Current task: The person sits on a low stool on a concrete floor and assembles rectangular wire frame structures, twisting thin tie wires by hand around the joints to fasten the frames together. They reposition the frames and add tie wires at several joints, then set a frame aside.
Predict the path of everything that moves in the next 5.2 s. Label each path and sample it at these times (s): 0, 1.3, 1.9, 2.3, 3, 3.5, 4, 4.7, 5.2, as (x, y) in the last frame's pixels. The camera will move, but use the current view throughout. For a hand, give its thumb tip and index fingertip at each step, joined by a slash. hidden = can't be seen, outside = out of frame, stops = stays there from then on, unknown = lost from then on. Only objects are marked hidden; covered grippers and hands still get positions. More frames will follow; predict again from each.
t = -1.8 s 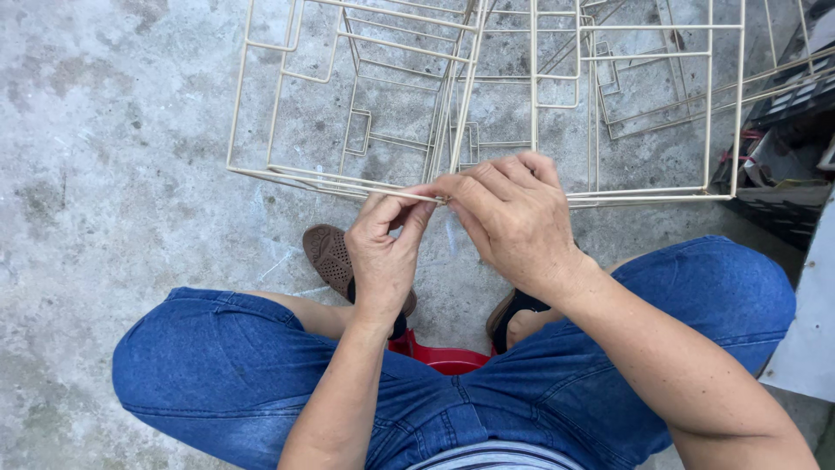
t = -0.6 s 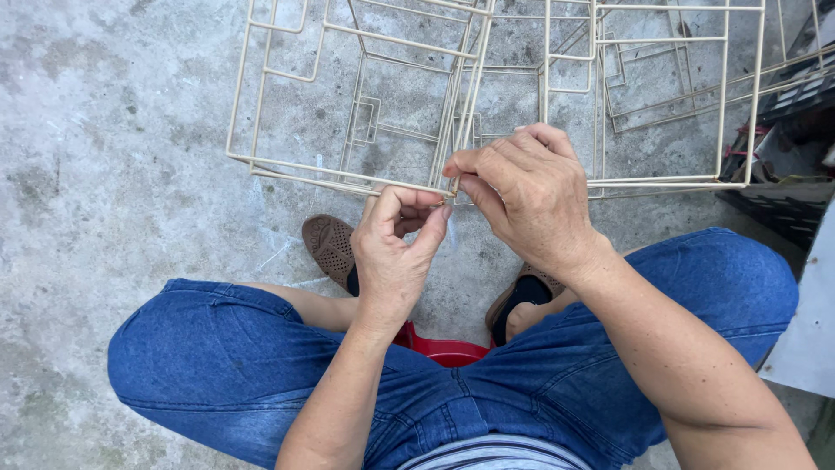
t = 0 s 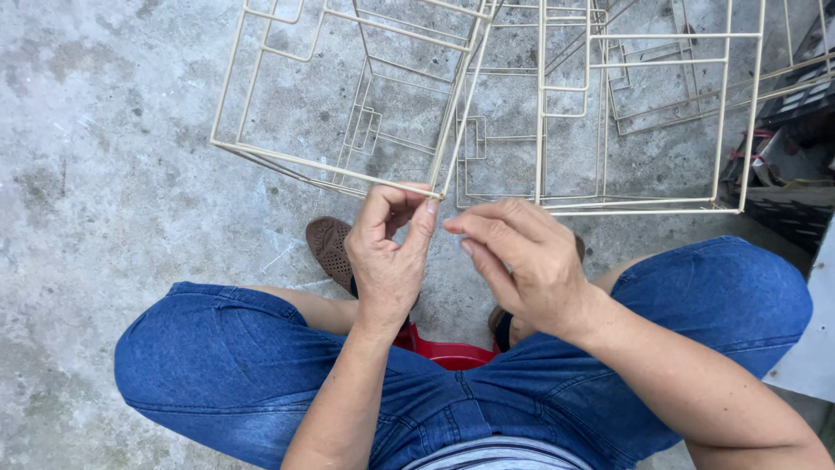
cream rectangular wire frame: (355, 78) (356, 64) (368, 77) (363, 73) (368, 81) (367, 84) (360, 81) (370, 87) (361, 83)
thin copper tie wire: (440, 197) (437, 200) (445, 214) (446, 207) (454, 205) (452, 209) (447, 210) (463, 209) (455, 205)
left hand: (429, 202)/(421, 197) (420, 206)/(420, 200) (431, 219)/(433, 211) (445, 224)/(439, 217) (443, 215)/(441, 203) (444, 215)/(443, 205) (439, 204)/(437, 198) (446, 207)/(442, 203) (437, 204)/(436, 196)
right hand: (466, 241)/(455, 221) (450, 256)/(430, 211) (451, 225)/(463, 201) (460, 216)/(450, 198) (464, 215)/(456, 198) (454, 225)/(455, 200) (476, 219)/(474, 207) (470, 217)/(478, 214) (465, 214)/(472, 209)

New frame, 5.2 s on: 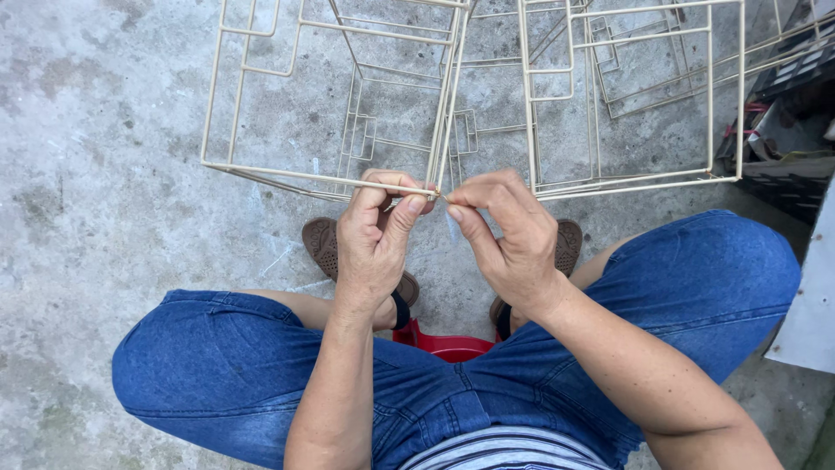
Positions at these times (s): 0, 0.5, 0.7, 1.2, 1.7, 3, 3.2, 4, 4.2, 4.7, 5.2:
cream rectangular wire frame: (337, 78) (344, 82) (342, 81) (342, 81) (341, 79) (339, 79) (344, 80) (355, 85) (354, 85) (355, 91) (357, 95)
thin copper tie wire: (440, 197) (440, 203) (439, 203) (438, 197) (436, 198) (439, 200) (446, 199) (442, 194) (452, 204) (458, 205) (445, 212)
left hand: (422, 197)/(421, 189) (430, 206)/(428, 196) (434, 216)/(425, 192) (432, 206)/(422, 191) (431, 199)/(417, 189) (424, 198)/(418, 191) (428, 202)/(423, 193) (447, 210)/(442, 196) (444, 208)/(445, 194) (445, 208)/(451, 196) (433, 211)/(430, 203)
right hand: (450, 205)/(457, 199) (438, 220)/(450, 218) (437, 211)/(454, 209) (432, 203)/(437, 184) (440, 205)/(434, 192) (463, 201)/(467, 201) (467, 197)/(470, 192) (439, 178)/(444, 168) (467, 161)/(457, 148) (471, 214)/(474, 206) (441, 270)/(453, 240)

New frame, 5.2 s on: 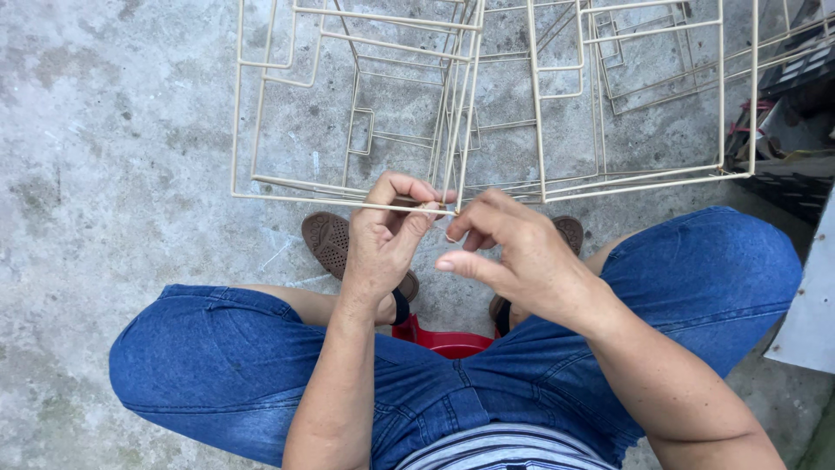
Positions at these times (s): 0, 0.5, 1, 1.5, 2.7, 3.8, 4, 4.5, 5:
cream rectangular wire frame: (357, 87) (361, 90) (360, 83) (358, 94) (358, 98) (365, 103) stops
thin copper tie wire: (446, 209) hidden hidden hidden hidden (428, 230) (429, 233) (430, 236) (421, 227)
left hand: (434, 207)/(431, 199) (414, 222)/(409, 212) (418, 208)/(412, 192) (434, 216)/(426, 194) (421, 214)/(413, 186) (417, 225)/(423, 219) (418, 226)/(423, 222) (427, 239)/(426, 235) (424, 240)/(419, 238)
right hand: (442, 268)/(454, 238) (449, 216)/(445, 211) (460, 202)/(453, 175) (454, 211)/(453, 180) (451, 223)/(452, 205) (438, 251)/(439, 245) (437, 254)/(442, 251) (437, 253)/(442, 242) (447, 241)/(426, 225)

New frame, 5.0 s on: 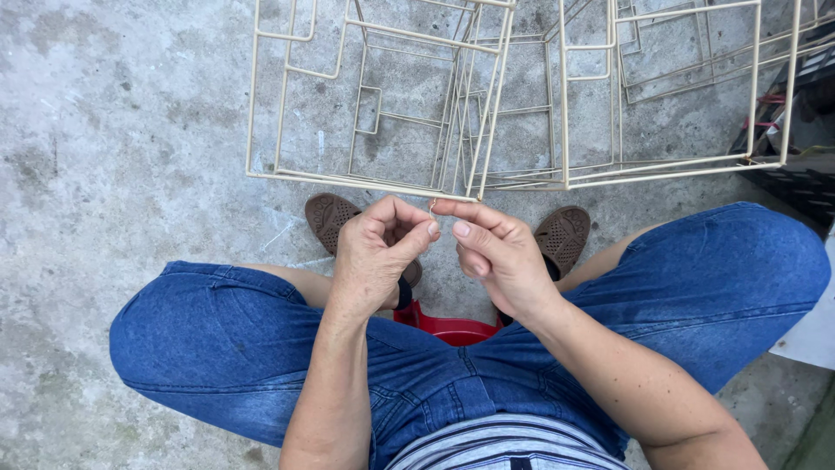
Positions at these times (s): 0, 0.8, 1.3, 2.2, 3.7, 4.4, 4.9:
left hand: (435, 226)/(429, 223) (428, 214)/(434, 209) (431, 206)/(439, 211) (441, 225)/(439, 209) (419, 230)/(414, 208) (430, 228)/(418, 205) (425, 224)/(429, 207)
right hand: (459, 227)/(436, 210) (449, 237)/(443, 229) (460, 236)/(455, 231) (454, 242)/(456, 232) (434, 206)/(425, 209) (436, 205)/(429, 196) (440, 230)/(440, 226)

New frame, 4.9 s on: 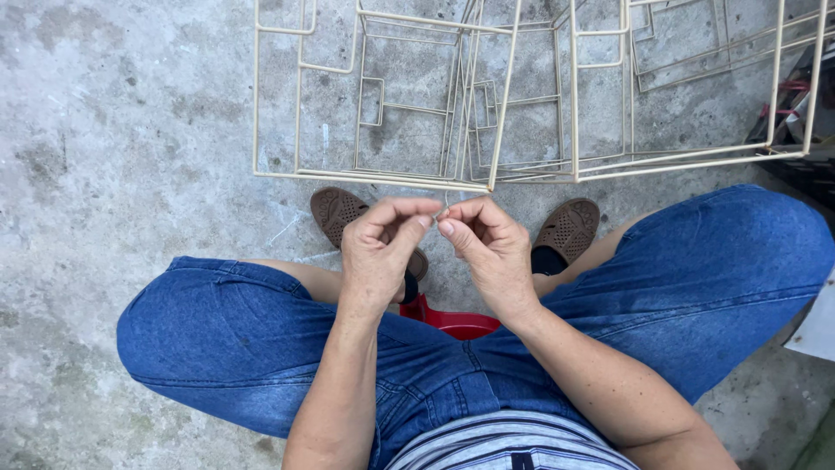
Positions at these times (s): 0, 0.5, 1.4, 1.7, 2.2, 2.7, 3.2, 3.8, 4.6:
thin copper tie wire: (438, 214) (452, 210) (456, 210) (453, 209) (453, 214) (445, 224) (439, 216) (438, 209) (444, 210)
left hand: (429, 217)/(433, 201) (447, 201)/(446, 196) (444, 213)/(443, 205) (442, 204)/(435, 190) (444, 211)/(444, 207) (445, 212)/(442, 200) (437, 215)/(436, 203) (433, 214)/(429, 200) (439, 205)/(433, 199)
right hand: (444, 224)/(445, 219) (459, 223)/(464, 225) (468, 209)/(461, 212) (474, 224)/(465, 226) (470, 218)/(464, 218) (448, 244)/(449, 237) (443, 241)/(439, 226) (464, 224)/(447, 210) (459, 223)/(451, 208)

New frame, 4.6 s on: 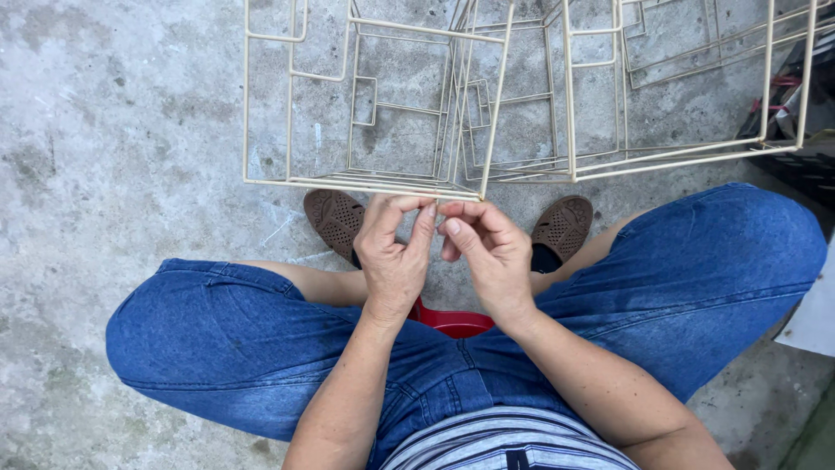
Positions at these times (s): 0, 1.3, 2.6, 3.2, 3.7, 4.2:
cream rectangular wire frame: (373, 78) (370, 78) (376, 64) (365, 14) (352, 38) (325, 50)
left hand: (431, 204)/(425, 198) (435, 202)/(428, 200) (429, 196)/(442, 194) (420, 195)/(432, 180) (420, 190)/(431, 188) (433, 249)/(439, 239)
right hand: (451, 222)/(443, 207) (451, 215)/(445, 209) (456, 219)/(448, 208) (455, 220)/(460, 186) (444, 226)/(448, 203) (433, 267)/(436, 236)

